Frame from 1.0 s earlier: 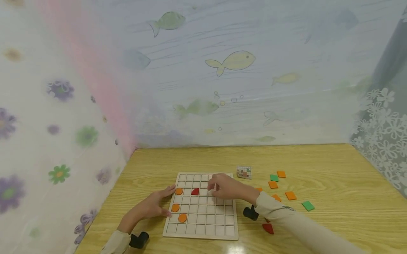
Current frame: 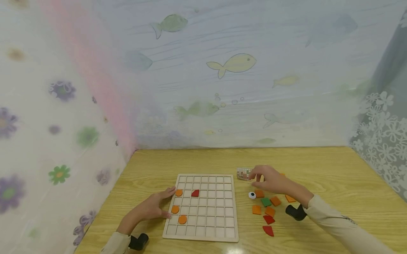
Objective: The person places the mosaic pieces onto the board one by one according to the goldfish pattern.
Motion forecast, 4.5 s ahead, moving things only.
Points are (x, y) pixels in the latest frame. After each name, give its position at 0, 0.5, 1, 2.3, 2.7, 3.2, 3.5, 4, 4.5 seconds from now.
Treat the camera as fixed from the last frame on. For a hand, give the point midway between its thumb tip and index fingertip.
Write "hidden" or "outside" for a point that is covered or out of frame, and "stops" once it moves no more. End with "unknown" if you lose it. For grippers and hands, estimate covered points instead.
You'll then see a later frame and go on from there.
orange square tile: (282, 176) (282, 176) (282, 176) (274, 172) (266, 174) (251, 180) (240, 184) (225, 191) (213, 195)
right hand: (248, 182) (271, 177) (279, 175) (272, 173) (263, 176) (249, 181) (239, 185) (223, 192) (211, 196)

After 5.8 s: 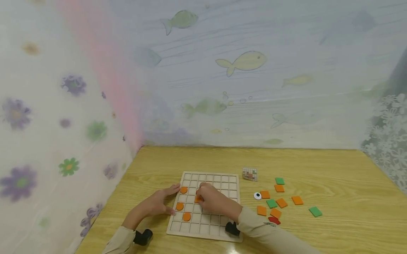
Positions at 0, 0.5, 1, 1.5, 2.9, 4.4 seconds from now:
round white eye tile: (258, 195) (258, 195) (258, 195) hidden (251, 198) (242, 198)
right hand: (198, 201) (201, 202) (220, 199) (238, 195) (249, 197) (237, 199)

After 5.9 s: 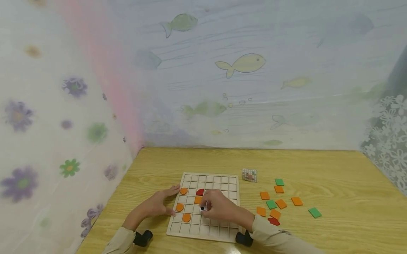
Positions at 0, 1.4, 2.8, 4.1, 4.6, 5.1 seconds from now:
red quarter-circle tile: (274, 221) (274, 221) (274, 221) (273, 223) (267, 225) (259, 225)
red quarter-circle tile: (273, 233) (273, 233) (273, 233) (273, 233) (269, 237) (267, 239)
right hand: (199, 211) (196, 211) (250, 207) (269, 223) (264, 227) (257, 227)

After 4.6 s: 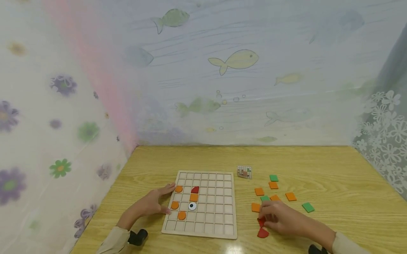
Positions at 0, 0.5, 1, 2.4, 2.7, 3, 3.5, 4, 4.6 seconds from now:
red quarter-circle tile: (261, 222) (253, 221) (245, 222) (241, 216) (231, 214) (218, 213) (202, 211) (193, 214) (191, 215)
right hand: (258, 223) (251, 223) (241, 225) (238, 219) (228, 217) (216, 215) (200, 214) (191, 217) (191, 219)

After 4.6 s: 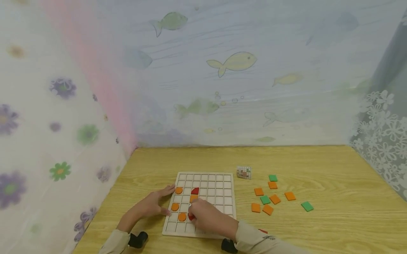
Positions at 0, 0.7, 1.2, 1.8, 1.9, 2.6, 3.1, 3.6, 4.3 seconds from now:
orange square tile: (256, 207) (256, 207) (256, 207) (256, 207) (256, 207) (256, 207) (255, 207) (254, 207) (241, 205)
right hand: (192, 220) (194, 220) (212, 214) (234, 210) (237, 210) (253, 211) (255, 209) (253, 208) (239, 206)

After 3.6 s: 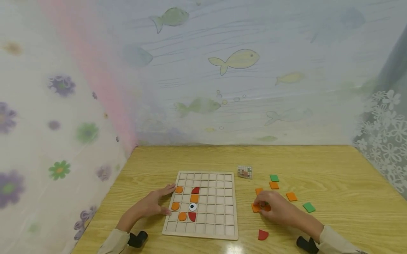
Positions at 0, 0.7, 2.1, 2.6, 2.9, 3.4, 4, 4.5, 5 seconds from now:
orange square tile: (256, 208) (242, 206) (204, 214) (201, 217) stops
right hand: (254, 208) (240, 207) (203, 216) (199, 218) (199, 219) (198, 218) (212, 214) (236, 206) (256, 206)

